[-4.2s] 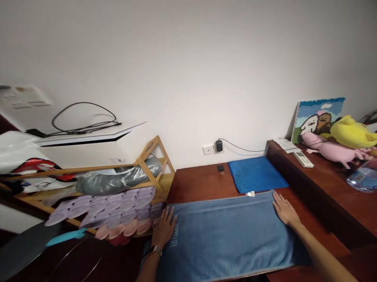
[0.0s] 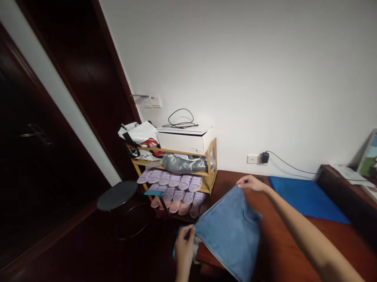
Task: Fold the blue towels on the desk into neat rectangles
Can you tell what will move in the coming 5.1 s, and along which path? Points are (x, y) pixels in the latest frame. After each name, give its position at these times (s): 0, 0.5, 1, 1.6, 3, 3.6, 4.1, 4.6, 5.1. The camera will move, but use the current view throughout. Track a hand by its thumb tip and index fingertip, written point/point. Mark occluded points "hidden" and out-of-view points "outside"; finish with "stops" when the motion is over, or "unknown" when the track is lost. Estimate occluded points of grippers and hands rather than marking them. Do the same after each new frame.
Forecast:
gray-blue towel: (231, 230) (300, 223) (372, 272) outside outside (270, 223) (257, 221) (256, 233) (263, 237)
left hand: (196, 226)/(194, 227) (225, 173)/(219, 172) (245, 180)/(236, 173) (254, 180)/(245, 176) (236, 222)/(228, 219) (238, 187)/(236, 186) (246, 240)/(245, 226) (260, 242)/(261, 229) (262, 240)/(261, 227)
right hand: (238, 187)/(237, 185) (331, 185)/(319, 182) outside/(375, 199) outside outside (282, 190)/(280, 190) (273, 240)/(273, 226) (276, 235)/(280, 226) (277, 225)/(277, 214)

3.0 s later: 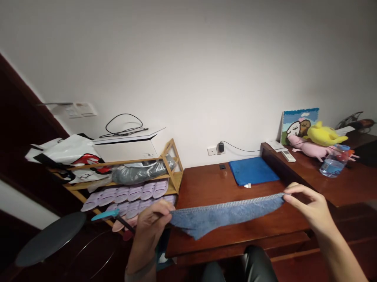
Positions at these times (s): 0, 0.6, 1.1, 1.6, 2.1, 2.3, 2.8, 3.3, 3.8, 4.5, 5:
gray-blue towel: (224, 217) (218, 199) (216, 203) (215, 214) (221, 214) (222, 213) (219, 210) stops
left hand: (171, 212)/(165, 213) (196, 182)/(196, 182) (210, 225)/(209, 214) (221, 222)/(222, 211) (223, 220)/(222, 209) (226, 210)/(226, 201) (215, 199)/(215, 191) (202, 199)/(200, 192) (224, 198)/(223, 189) (201, 204)/(199, 196) (242, 210)/(240, 200)
right hand: (283, 195)/(284, 194) (231, 173)/(231, 173) (232, 215)/(232, 204) (234, 211)/(237, 202) (234, 203)/(234, 194) (234, 197)/(235, 189) (235, 197)/(235, 189) (233, 197)/(232, 188) (233, 196)/(233, 188) (233, 195)/(234, 187) (240, 210)/(238, 200)

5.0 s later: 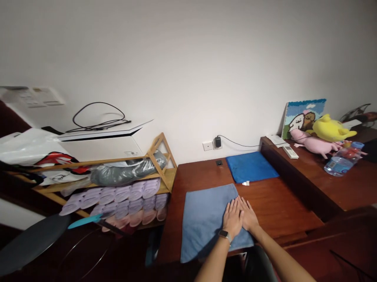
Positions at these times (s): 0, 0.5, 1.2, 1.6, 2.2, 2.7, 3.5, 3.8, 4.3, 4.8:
left hand: (240, 212)/(238, 200) (192, 222)/(190, 211) (235, 221)/(232, 208) (197, 233)/(192, 220) (199, 228)/(197, 214) (229, 193)/(227, 185) (208, 223)/(207, 208) (200, 239)/(198, 223) (188, 246)/(187, 230) (220, 201)/(220, 190)
right hand: (237, 210)/(235, 199) (237, 208)/(237, 198) (236, 218)/(236, 206) (237, 217)/(236, 205) (236, 204)/(236, 194) (230, 193)/(230, 185) (235, 217)/(236, 204) (236, 224)/(237, 211) (237, 222)/(237, 210) (229, 191)/(229, 183)

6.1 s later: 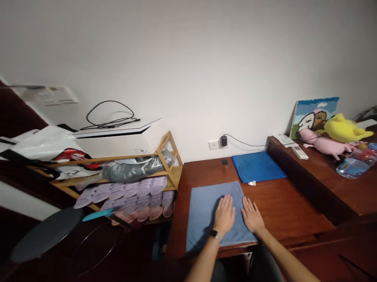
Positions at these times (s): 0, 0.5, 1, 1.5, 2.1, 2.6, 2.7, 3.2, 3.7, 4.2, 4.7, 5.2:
left hand: (231, 208)/(231, 197) (196, 230)/(193, 217) (192, 234)/(190, 220) (243, 227)/(241, 212) (194, 235)/(192, 222) (193, 237)/(191, 223) (192, 237)/(191, 223) (222, 205)/(222, 193) (202, 200)/(199, 192) (199, 201)/(196, 193) (224, 226)/(223, 213) (195, 253)/(197, 239)
right hand: (242, 210)/(243, 199) (243, 209)/(243, 199) (244, 228)/(243, 214) (245, 227)/(243, 214) (244, 225)/(244, 213) (234, 192)/(235, 184) (233, 192)/(235, 184) (234, 192)/(235, 184) (234, 192)/(235, 184) (241, 217)/(240, 204) (242, 220)/(242, 208) (248, 237)/(242, 224)

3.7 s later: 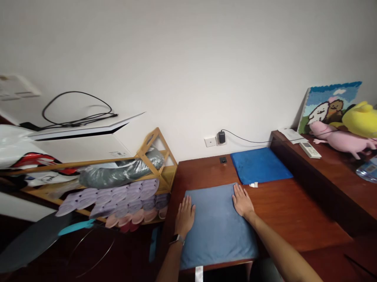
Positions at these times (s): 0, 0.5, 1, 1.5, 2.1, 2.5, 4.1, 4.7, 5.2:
gray-blue towel: (216, 222) (216, 222) (216, 222) (214, 227) outside outside (258, 164) (256, 195) (255, 194)
left hand: (197, 204)/(194, 195) (194, 205)/(191, 196) (222, 236)/(220, 221) (187, 271)/(190, 253) outside (215, 243)/(210, 238) (250, 183)/(251, 174) (239, 221)/(241, 209) (233, 212)/(231, 209)
right hand: (233, 195)/(234, 185) (241, 225)/(241, 210) (242, 229)/(242, 214) (249, 252)/(243, 236) outside (366, 244)/(347, 234) (275, 176)/(274, 169) (281, 214)/(276, 205) (291, 207)/(292, 213)

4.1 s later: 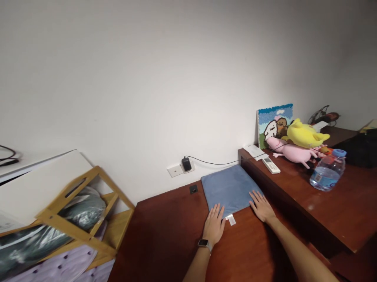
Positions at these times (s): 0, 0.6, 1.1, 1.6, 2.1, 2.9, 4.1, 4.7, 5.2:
gray-blue towel: (232, 190) (230, 237) (229, 235) (220, 265) outside stops
left hand: (224, 219)/(224, 206) outside/(214, 265) (204, 272)/(202, 268) unknown
right hand: (250, 202)/(249, 193) (261, 257)/(254, 243) (270, 243)/(273, 251) unknown

